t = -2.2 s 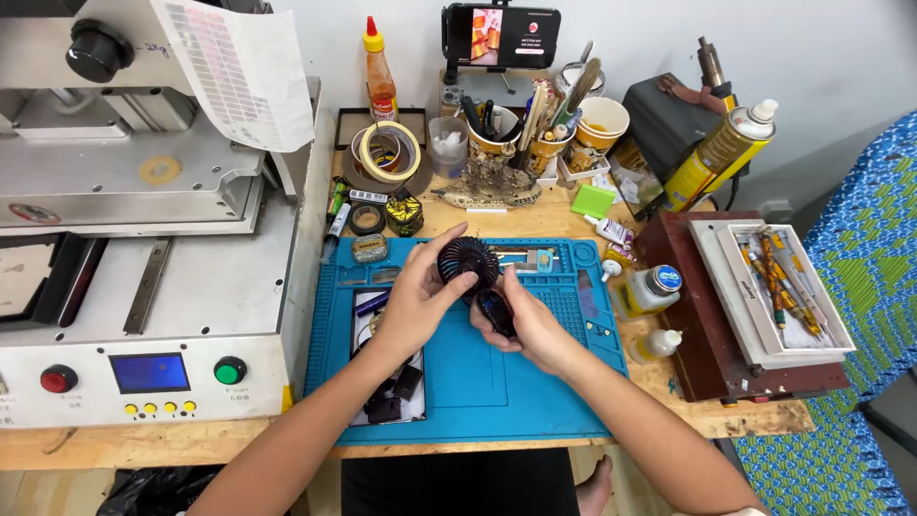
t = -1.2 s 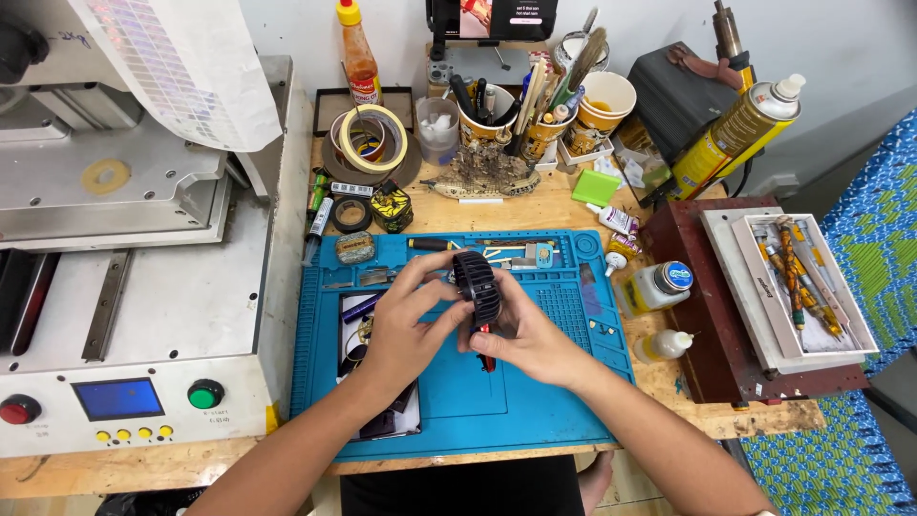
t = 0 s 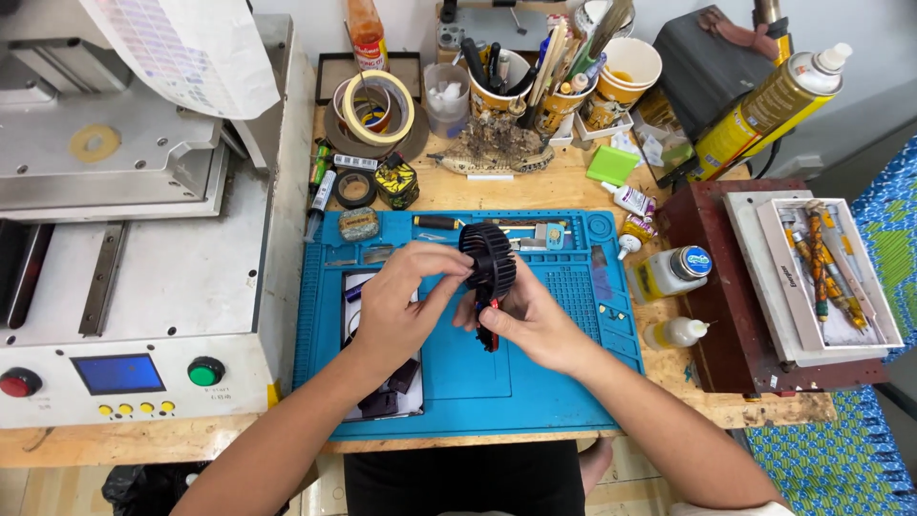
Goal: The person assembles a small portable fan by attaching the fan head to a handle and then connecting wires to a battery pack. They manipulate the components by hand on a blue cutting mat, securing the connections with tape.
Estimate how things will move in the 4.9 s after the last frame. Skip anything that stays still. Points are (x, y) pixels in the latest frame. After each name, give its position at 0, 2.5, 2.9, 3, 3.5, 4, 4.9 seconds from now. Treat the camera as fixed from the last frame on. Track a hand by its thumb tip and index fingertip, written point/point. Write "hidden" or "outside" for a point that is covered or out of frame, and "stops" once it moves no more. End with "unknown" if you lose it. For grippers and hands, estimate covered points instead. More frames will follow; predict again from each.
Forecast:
black handheld mini fan: (489, 272) (449, 270) (415, 258) (391, 254) (438, 257) (460, 253) (477, 273)
left hand: (470, 272)/(473, 268) (480, 293)/(463, 238) (445, 265)/(409, 224) (424, 251)/(389, 219) (462, 277)/(411, 195) (473, 284)/(431, 192) (484, 307)/(465, 210)

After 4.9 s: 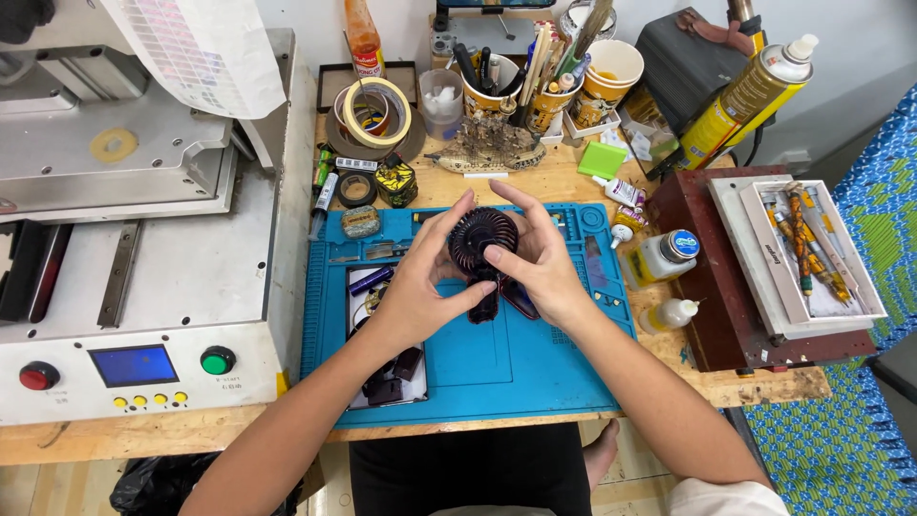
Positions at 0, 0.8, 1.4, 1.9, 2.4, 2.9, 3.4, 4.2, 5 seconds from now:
black handheld mini fan: (483, 252) (494, 236) (496, 235) (483, 240) (486, 244) (485, 241) (486, 243) (479, 246) (476, 244)
left hand: (490, 285)/(469, 193) (477, 279)/(449, 193) (470, 254)/(468, 212) (488, 276)/(469, 212) (490, 278)/(472, 214) (487, 276)/(469, 216) (487, 279)/(467, 206) (484, 282)/(472, 219) (479, 276)/(487, 238)
right hand: (485, 248)/(495, 181) (500, 235)/(530, 167) (504, 228)/(527, 167) (501, 231)/(522, 178) (505, 241)/(519, 182) (510, 236)/(525, 227) (507, 235)/(535, 228) (505, 240)/(531, 237) (518, 227)/(507, 198)

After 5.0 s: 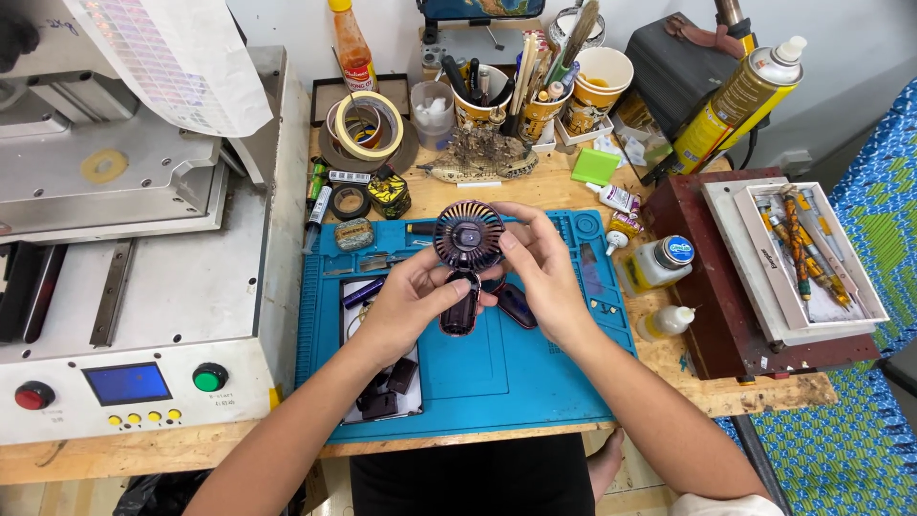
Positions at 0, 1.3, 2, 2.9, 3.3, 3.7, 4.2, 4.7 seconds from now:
black handheld mini fan: (466, 254) (455, 238) (461, 239) (461, 241) stops
left hand: (468, 287)/(477, 247) (428, 242)/(430, 202) (430, 244)/(434, 204) (429, 248)/(436, 206) stops
right hand: (507, 236)/(496, 207) (464, 265)/(452, 254) (472, 264)/(456, 259) (467, 269)/(453, 259) (466, 270)/(452, 261) stops

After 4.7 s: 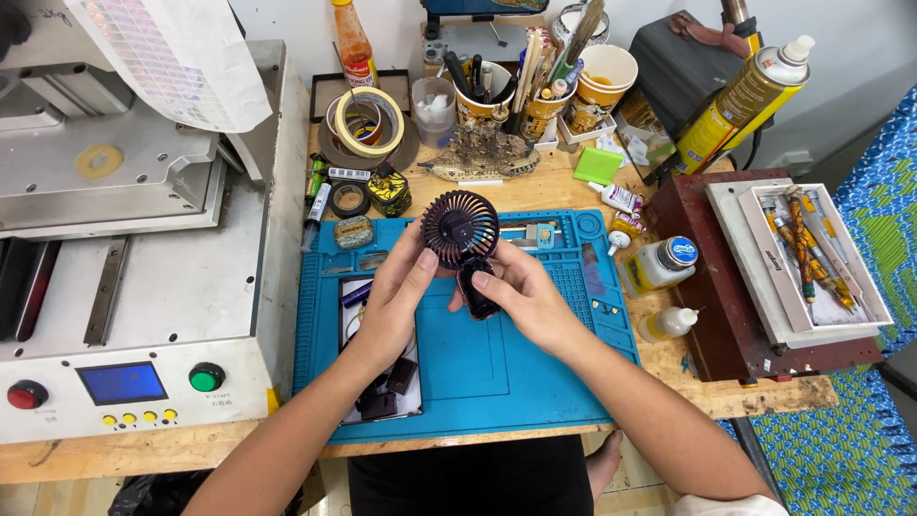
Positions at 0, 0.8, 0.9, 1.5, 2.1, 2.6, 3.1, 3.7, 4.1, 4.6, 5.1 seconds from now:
black handheld mini fan: (466, 245) (474, 232) (474, 235) (477, 229) (465, 226) (468, 232) (465, 232) (461, 233) (461, 231) (468, 245) (468, 248)
left hand: (431, 253)/(436, 206) (460, 266)/(460, 231) (463, 268)/(463, 239) (464, 269)/(464, 255) (451, 260)/(434, 225) (453, 268)/(431, 229) (453, 266)/(432, 229) (448, 268)/(438, 232) (448, 267)/(428, 232) (427, 248)/(427, 199) (429, 253)/(429, 199)
right hand: (469, 276)/(452, 255) (482, 261)/(469, 245) (482, 260)/(468, 241) (484, 259)/(469, 232) (474, 269)/(461, 234) (468, 280)/(462, 242) (472, 271)/(459, 243) (470, 272)/(455, 246) (476, 271)/(462, 247) (493, 260)/(451, 254) (476, 277)/(458, 284)

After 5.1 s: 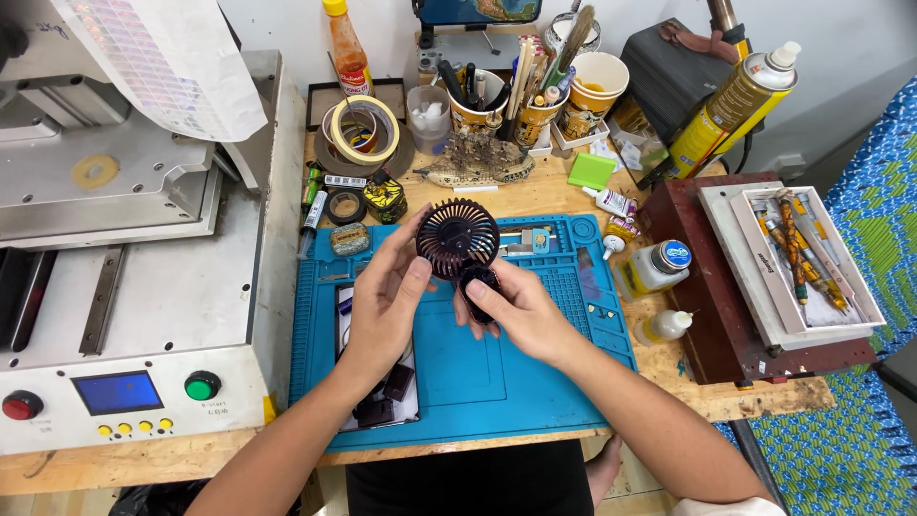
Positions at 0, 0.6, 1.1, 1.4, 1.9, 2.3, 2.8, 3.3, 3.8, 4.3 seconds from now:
left hand: (423, 259)/(423, 206) (423, 259)/(424, 207) (423, 259)/(423, 208) (423, 261)/(424, 208) (427, 262)/(434, 225) (429, 263)/(447, 241) stops

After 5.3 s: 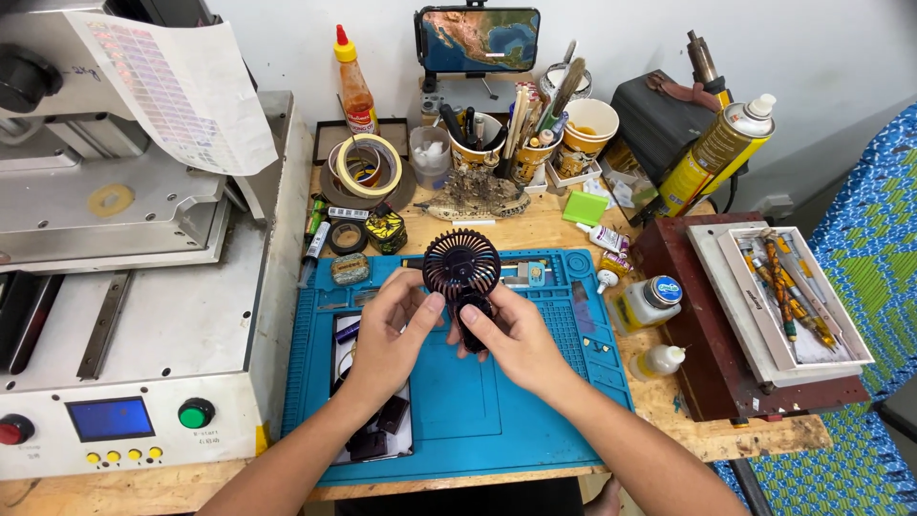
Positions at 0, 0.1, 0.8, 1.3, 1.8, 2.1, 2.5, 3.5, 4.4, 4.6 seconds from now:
left hand: (437, 294)/(445, 274) (437, 294)/(445, 275) (438, 295)/(446, 274) (438, 295)/(447, 275) (439, 295)/(447, 275) (439, 295)/(448, 276) (439, 295)/(447, 276) (439, 296)/(447, 276) (439, 294)/(445, 272) (419, 281)/(422, 252)

